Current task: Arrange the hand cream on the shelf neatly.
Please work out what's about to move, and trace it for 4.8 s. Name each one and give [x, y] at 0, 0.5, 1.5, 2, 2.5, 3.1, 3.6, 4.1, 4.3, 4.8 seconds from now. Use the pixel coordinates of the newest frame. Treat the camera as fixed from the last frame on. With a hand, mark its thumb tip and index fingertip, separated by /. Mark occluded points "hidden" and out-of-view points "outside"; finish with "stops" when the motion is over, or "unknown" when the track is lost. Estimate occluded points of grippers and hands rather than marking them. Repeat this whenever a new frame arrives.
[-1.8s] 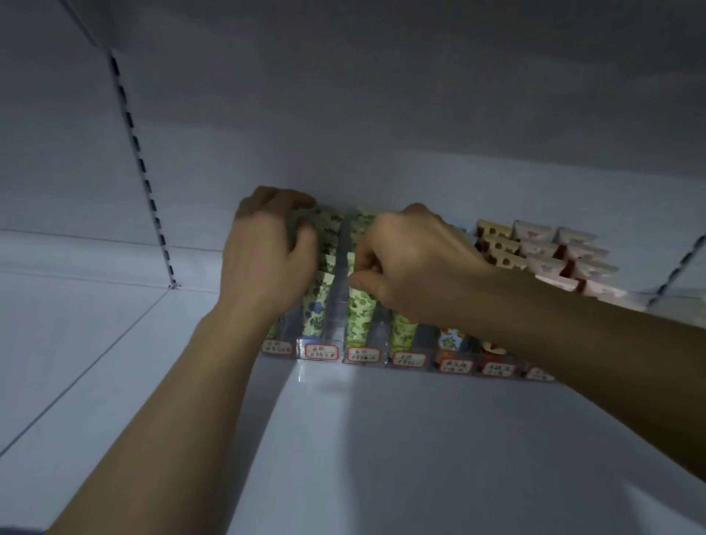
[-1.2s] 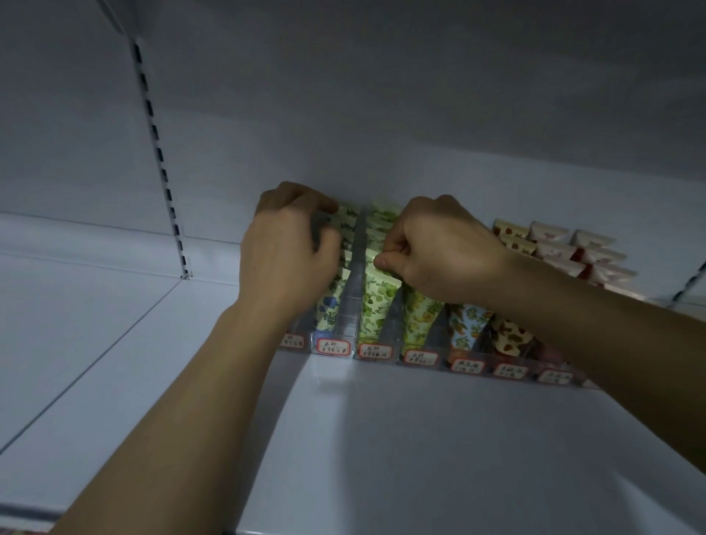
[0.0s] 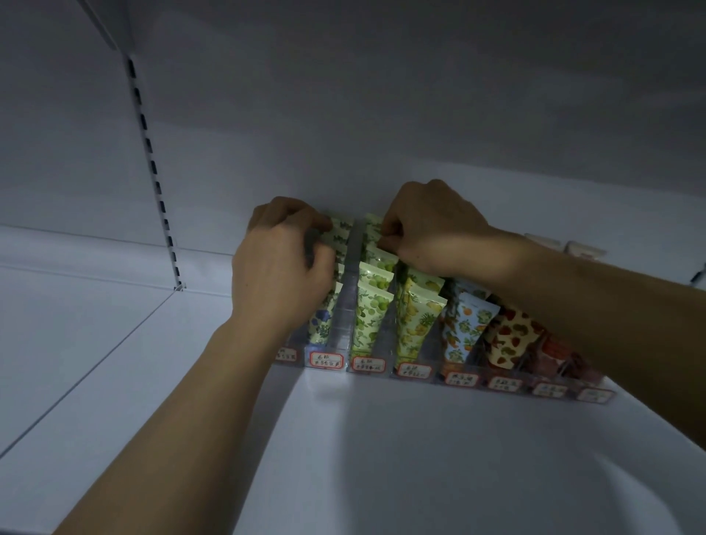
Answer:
blue-flowered pale hand cream tube: [323, 318] [323, 318] [323, 318] [323, 318] [310, 321] [307, 321] stops
left hand: [316, 242]/[325, 228] [315, 241]/[325, 229] [316, 242]/[327, 228] [259, 245]/[260, 216] [291, 266]/[287, 221] [277, 267]/[291, 239] [279, 265]/[292, 244] stops
right hand: [380, 238]/[387, 233] [371, 257]/[377, 249] [383, 224]/[388, 217] [400, 182]/[396, 192] [305, 281]/[310, 286] [306, 284]/[316, 286] [317, 260]/[330, 265] [325, 245]/[334, 245] [323, 245]/[338, 242] [332, 230]/[336, 224]

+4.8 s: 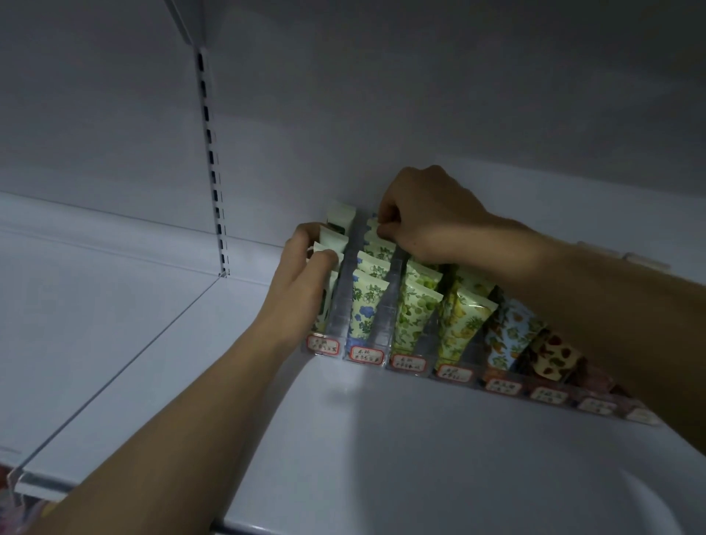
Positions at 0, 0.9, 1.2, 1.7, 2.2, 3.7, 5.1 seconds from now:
left hand: [332, 255]/[343, 238] [297, 240]/[320, 239] [302, 240]/[326, 237] [301, 243]/[324, 248] [299, 244]/[325, 243] [323, 238]/[363, 247] [326, 240]/[355, 246]
right hand: [379, 227]/[383, 222] [320, 287]/[326, 266] [337, 264]/[332, 259] [317, 267]/[322, 260] [327, 248]/[340, 259] [355, 206]/[355, 208] [340, 207]/[346, 207]

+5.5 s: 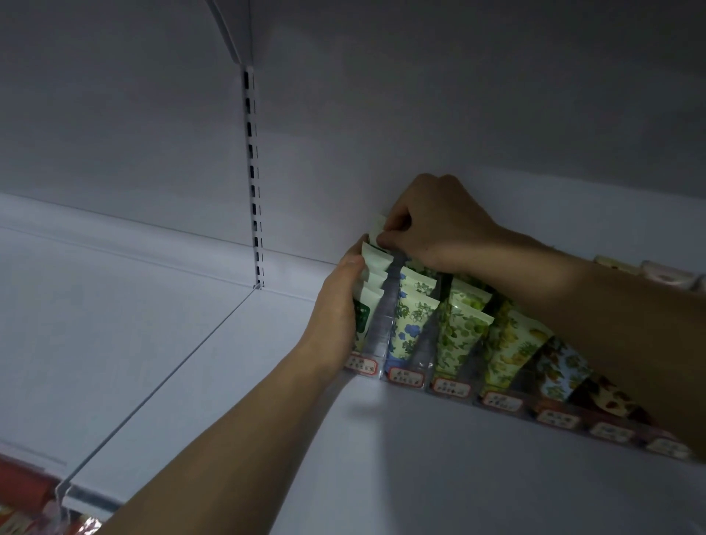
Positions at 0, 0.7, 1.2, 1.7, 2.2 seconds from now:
left hand: [363, 257]/[388, 260] [370, 253]/[402, 264] [369, 279]/[363, 237] [391, 322]/[396, 294] [502, 456]/[523, 435]
right hand: [375, 234]/[384, 237] [483, 269]/[470, 256] [562, 366]/[543, 332] [574, 365]/[557, 329] [638, 382]/[629, 351]

